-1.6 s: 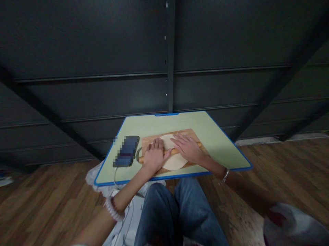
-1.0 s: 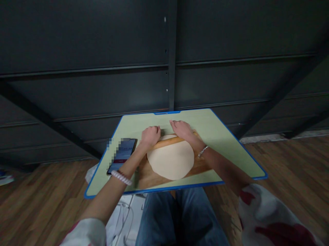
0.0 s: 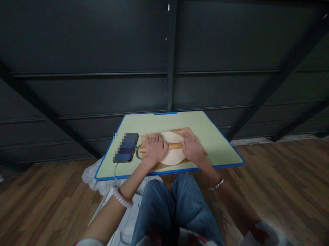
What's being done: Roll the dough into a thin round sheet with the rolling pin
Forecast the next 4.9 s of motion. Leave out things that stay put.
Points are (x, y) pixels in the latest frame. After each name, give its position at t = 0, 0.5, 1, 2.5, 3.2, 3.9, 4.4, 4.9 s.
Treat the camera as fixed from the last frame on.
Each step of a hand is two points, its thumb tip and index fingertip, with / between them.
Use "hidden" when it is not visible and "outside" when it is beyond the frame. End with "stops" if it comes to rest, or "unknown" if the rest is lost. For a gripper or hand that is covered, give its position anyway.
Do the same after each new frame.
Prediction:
wooden rolling pin: (170, 146) (171, 151) (169, 140) (171, 141) (170, 150) (170, 144) (171, 135) (169, 134)
left hand: (166, 142)/(160, 134) (169, 152)/(164, 141) (168, 136)/(160, 130) (169, 138)/(166, 135) (163, 148)/(167, 147) (169, 142)/(170, 134) (170, 129)/(167, 130) (172, 135)/(168, 130)
right hand: (181, 141)/(183, 134) (189, 160)/(189, 147) (177, 130)/(175, 125) (187, 143)/(186, 135) (197, 161)/(188, 154) (181, 142)/(181, 134) (176, 121)/(178, 123) (173, 120)/(174, 122)

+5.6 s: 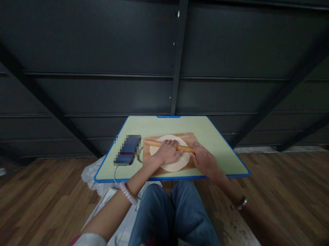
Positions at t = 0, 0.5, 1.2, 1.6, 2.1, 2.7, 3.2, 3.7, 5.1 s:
wooden rolling pin: (174, 146) (173, 155) (169, 159) (167, 155) (165, 145) (168, 144) (170, 146) (170, 157) (172, 142)
left hand: (183, 151)/(180, 144) (179, 168)/(180, 154) (178, 165)/(171, 150) (173, 153)/(163, 141) (165, 133)/(160, 131) (167, 135)/(164, 131) (167, 142)/(164, 135) (180, 163)/(175, 149) (175, 142)/(170, 135)
right hand: (192, 154)/(192, 144) (198, 167)/(194, 158) (188, 151)/(182, 145) (174, 146)/(173, 137) (169, 139)/(170, 134) (168, 134)/(170, 132) (168, 136)/(170, 131) (181, 150)/(176, 142) (179, 134)/(181, 131)

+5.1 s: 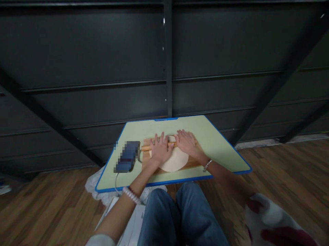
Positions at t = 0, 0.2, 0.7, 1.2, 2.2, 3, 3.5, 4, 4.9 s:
wooden rolling pin: (170, 145) (171, 141) (169, 138) (170, 145) (171, 151) (169, 138) (170, 138) (170, 141) (169, 149)
left hand: (172, 144)/(168, 137) (171, 136)/(165, 136) (166, 131)/(163, 131) (172, 145)/(167, 137) (171, 159)/(167, 146) (168, 134)/(166, 135) (166, 131)/(162, 135) (167, 140)/(163, 137) (171, 168)/(169, 151)
right hand: (176, 136)/(178, 132) (173, 130)/(174, 132) (174, 126)/(175, 127) (175, 139)/(173, 134) (177, 156)/(174, 144) (169, 133)/(169, 128) (178, 121)/(180, 123) (176, 134)/(176, 132) (180, 150)/(177, 144)

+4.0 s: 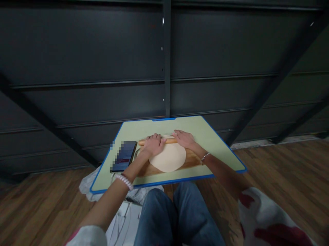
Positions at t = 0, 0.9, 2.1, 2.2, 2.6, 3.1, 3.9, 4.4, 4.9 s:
wooden rolling pin: (168, 141) (167, 149) (207, 137) (211, 138) (211, 139) (210, 139) (182, 152) (174, 162) (171, 152)
round dough sheet: (168, 153) (168, 153) (166, 149) (164, 147) (180, 135) (172, 153) stops
left hand: (165, 140)/(161, 137) (169, 168)/(166, 151) (176, 158)/(178, 153) (174, 151)/(175, 148) (173, 115)/(177, 120) (159, 144)/(163, 144) (139, 154)/(142, 147) (156, 171)/(156, 158) (161, 151)/(154, 142)
right hand: (173, 134)/(174, 132) (177, 150)/(175, 145) (214, 154)/(207, 153) (216, 153)/(209, 154) (216, 153)/(209, 155) (215, 153)/(208, 156) (198, 164)/(195, 158) (188, 163)/(183, 157) (180, 153)/(176, 145)

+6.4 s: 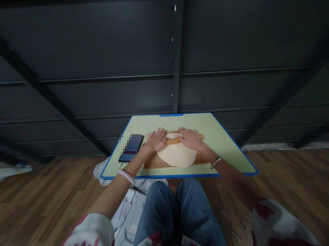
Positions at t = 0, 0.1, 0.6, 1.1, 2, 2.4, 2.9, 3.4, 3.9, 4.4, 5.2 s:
wooden rolling pin: (175, 141) (176, 142) (180, 149) (179, 147) (173, 135) (173, 135) (175, 140) (177, 150) (182, 144) (186, 137) (185, 138)
left hand: (166, 137)/(166, 132) (167, 140)/(167, 135) (178, 166)/(176, 148) (179, 158)/(172, 143) (163, 127)/(161, 130) (162, 127)/(159, 128) (167, 139)/(168, 135) (173, 161)/(170, 146) (179, 143)/(176, 134) (186, 129)/(182, 123) (184, 133)/(185, 130)
right hand: (177, 136)/(177, 130) (177, 137)/(177, 132) (188, 148)/(182, 143) (185, 145)/(180, 137) (171, 123)/(172, 123) (175, 123)/(178, 124) (180, 134)/(180, 133) (191, 156)/(188, 147) (189, 150)/(192, 141) (190, 134)/(193, 134) (187, 136)/(190, 131)

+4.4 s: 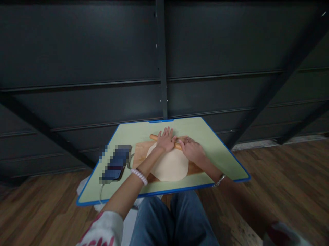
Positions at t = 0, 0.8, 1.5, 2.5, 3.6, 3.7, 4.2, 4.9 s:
wooden rolling pin: (176, 145) (176, 146) (172, 158) (174, 142) (175, 147) (175, 149) (174, 150) (173, 158)
left hand: (176, 136)/(172, 130) (174, 141)/(175, 136) (166, 164)/(168, 155) (177, 133)/(175, 134) (175, 146)/(177, 140) (175, 149)/(177, 141) (173, 153)/(175, 145) (172, 160)/(175, 154)
right hand: (181, 142)/(184, 141) (177, 143)/(181, 138) (169, 173)/(173, 157) (177, 137)/(175, 134) (179, 144)/(177, 141) (179, 145)/(176, 143) (187, 147)/(186, 141) (187, 173)/(185, 162)

